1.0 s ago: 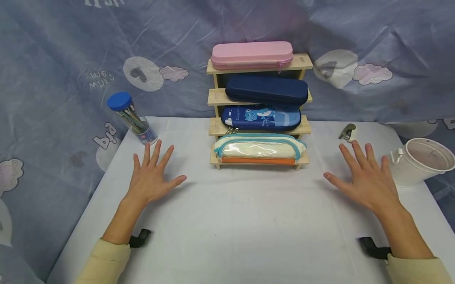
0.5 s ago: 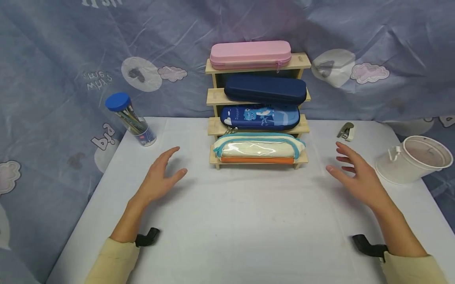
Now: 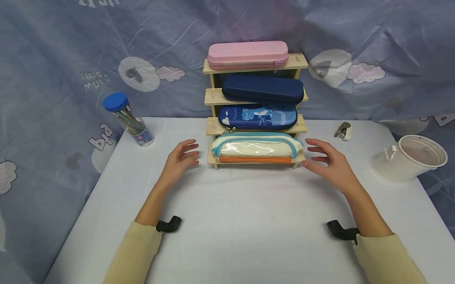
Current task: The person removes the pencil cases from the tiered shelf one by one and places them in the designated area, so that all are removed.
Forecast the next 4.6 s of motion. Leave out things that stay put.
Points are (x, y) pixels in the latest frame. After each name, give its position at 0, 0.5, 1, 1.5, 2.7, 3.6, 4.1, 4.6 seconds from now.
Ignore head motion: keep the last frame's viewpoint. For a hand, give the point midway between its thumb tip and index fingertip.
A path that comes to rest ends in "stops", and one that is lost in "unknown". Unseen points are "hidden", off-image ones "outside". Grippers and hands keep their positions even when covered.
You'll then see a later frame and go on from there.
white pencil case with teal and orange trim: (256, 149) (256, 149) (256, 148) (273, 150) (320, 154) (351, 159) (355, 159) (355, 161)
left hand: (201, 148) (214, 147) (217, 149) stops
right hand: (310, 151) (295, 152) (291, 154) (309, 156) (363, 167) (397, 177) (399, 178) (395, 181)

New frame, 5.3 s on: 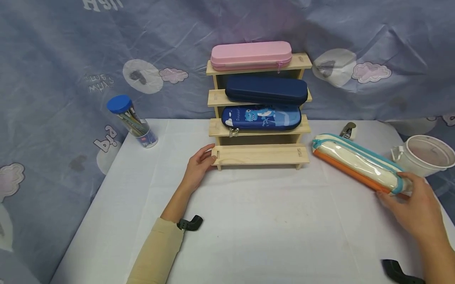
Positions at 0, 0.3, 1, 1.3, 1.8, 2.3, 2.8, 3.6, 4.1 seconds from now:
right hand: (399, 185) (403, 185) (375, 165) (357, 155) (342, 144) (319, 138) (303, 128) (294, 125) (297, 133)

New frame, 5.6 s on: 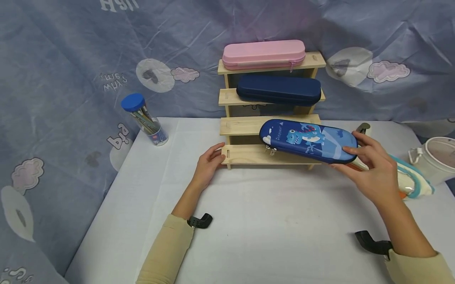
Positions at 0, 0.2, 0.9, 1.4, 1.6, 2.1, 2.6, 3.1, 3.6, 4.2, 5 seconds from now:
blue dinosaur pencil case: (308, 141) (317, 146) (345, 167) (357, 177) (363, 181) (377, 191) (369, 197) stops
right hand: (346, 157) (356, 162) (387, 190) (403, 200) (409, 204) (422, 214) (411, 224) (409, 225) (408, 226) (402, 219) (396, 193)

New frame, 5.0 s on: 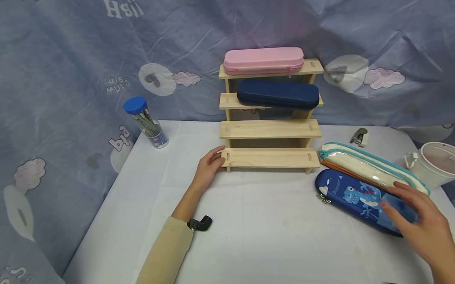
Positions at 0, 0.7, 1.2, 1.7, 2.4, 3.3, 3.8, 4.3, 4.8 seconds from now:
right hand: (392, 196) (367, 174) (353, 164) (342, 153) (335, 138) (321, 127) (317, 127) stops

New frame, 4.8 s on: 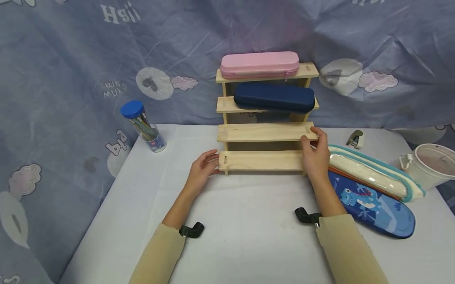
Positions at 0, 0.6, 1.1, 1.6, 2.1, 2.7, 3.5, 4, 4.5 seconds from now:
plain navy pencil case: (274, 97) (274, 97) (274, 97) (274, 97) (274, 97) (274, 97) (270, 101) (261, 103) (253, 105)
left hand: (222, 155) (215, 133) (223, 112) (232, 98) (244, 89) (251, 94) (248, 101) (238, 105) (229, 110)

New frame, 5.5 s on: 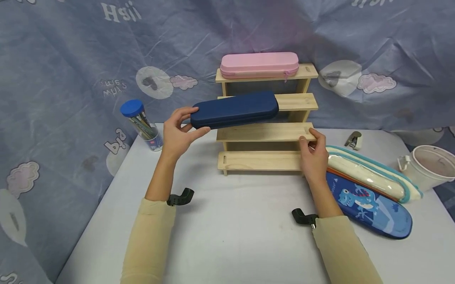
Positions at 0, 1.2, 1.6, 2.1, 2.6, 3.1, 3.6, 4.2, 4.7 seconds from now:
plain navy pencil case: (235, 110) (203, 126) (190, 130) (177, 135) (178, 142) (179, 149) stops
left hand: (208, 119) (178, 137) (168, 142) (157, 148) (160, 152) (162, 156) (161, 160) (163, 139) (182, 115)

